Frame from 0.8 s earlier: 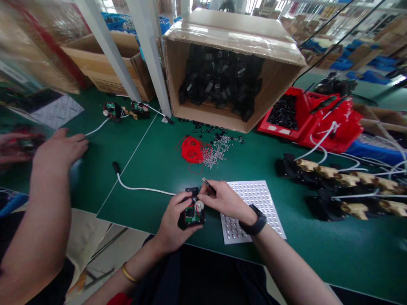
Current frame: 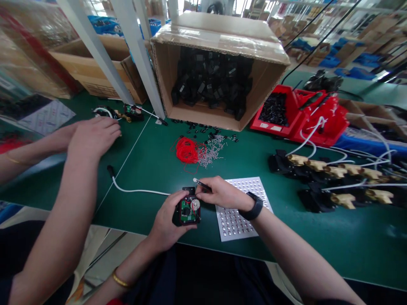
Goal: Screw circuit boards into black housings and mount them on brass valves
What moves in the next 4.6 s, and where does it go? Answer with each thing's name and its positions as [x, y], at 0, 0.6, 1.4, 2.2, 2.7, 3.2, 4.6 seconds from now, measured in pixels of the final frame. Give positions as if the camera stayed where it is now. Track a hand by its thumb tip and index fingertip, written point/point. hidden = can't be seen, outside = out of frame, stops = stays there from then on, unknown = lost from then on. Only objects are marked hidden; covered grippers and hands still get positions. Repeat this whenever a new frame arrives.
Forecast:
black circuit board housing with brass valve and white cable: [188, 210] [186, 205] [191, 210] [189, 210] [187, 206] [206, 237] [201, 209]
black tweezers: [203, 186] [207, 189] [208, 188] [205, 188] [219, 181] [260, 220] [254, 218]
left hand: [194, 223]/[186, 194] [193, 216]/[191, 192] [191, 216]/[198, 197] [196, 225]/[191, 194] [198, 222]/[186, 191] [210, 263]/[218, 224] [210, 232]/[203, 195]
right hand: [200, 196]/[200, 199] [202, 205]/[193, 192] [202, 197]/[194, 197] [203, 198]/[201, 200] [209, 188]/[204, 189] [256, 212]/[244, 217] [240, 216]/[241, 217]

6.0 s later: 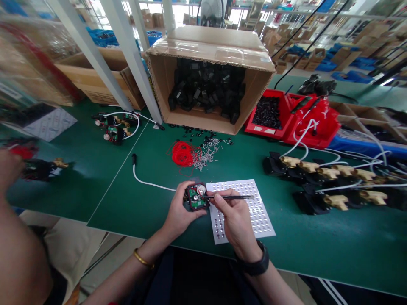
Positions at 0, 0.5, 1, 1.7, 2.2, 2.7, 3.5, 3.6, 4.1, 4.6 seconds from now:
black circuit board housing with brass valve and white cable: [196, 197] [195, 197] [196, 197] [196, 198] hidden hidden [208, 198] [207, 198] [195, 194] [197, 194]
black tweezers: [229, 197] [229, 195] [228, 193] [229, 194] hidden hidden [225, 185] [222, 188] [221, 195] [218, 197]
black plastic housing cover: hidden hidden hidden hidden hidden [213, 115] [221, 196] [218, 197] [203, 193] [199, 195]
left hand: [207, 211]/[194, 184] [207, 210]/[194, 183] [207, 211]/[194, 183] [201, 206]/[198, 192] unknown
right hand: [215, 194]/[217, 196] [216, 193]/[218, 195] [214, 192]/[217, 193] [212, 195]/[213, 196] [201, 110]/[210, 108] [210, 116]/[213, 112] [223, 192]/[215, 183] [217, 199]/[212, 185] [206, 201]/[207, 185] [201, 202]/[205, 194]

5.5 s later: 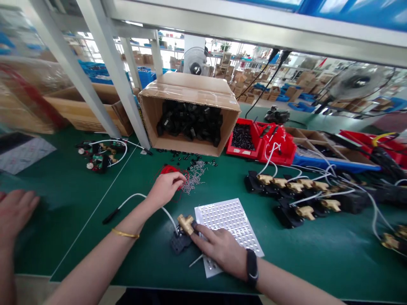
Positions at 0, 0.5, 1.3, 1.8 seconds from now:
black tweezers: [199, 258] [205, 178] [197, 202] hidden
left hand: [183, 183]/[187, 184] [205, 181]/[202, 180] [174, 229]/[174, 231] [168, 237]/[176, 233]
right hand: [204, 241]/[193, 235] [206, 183]/[205, 183] [192, 214]/[190, 214] [196, 219]/[187, 223]

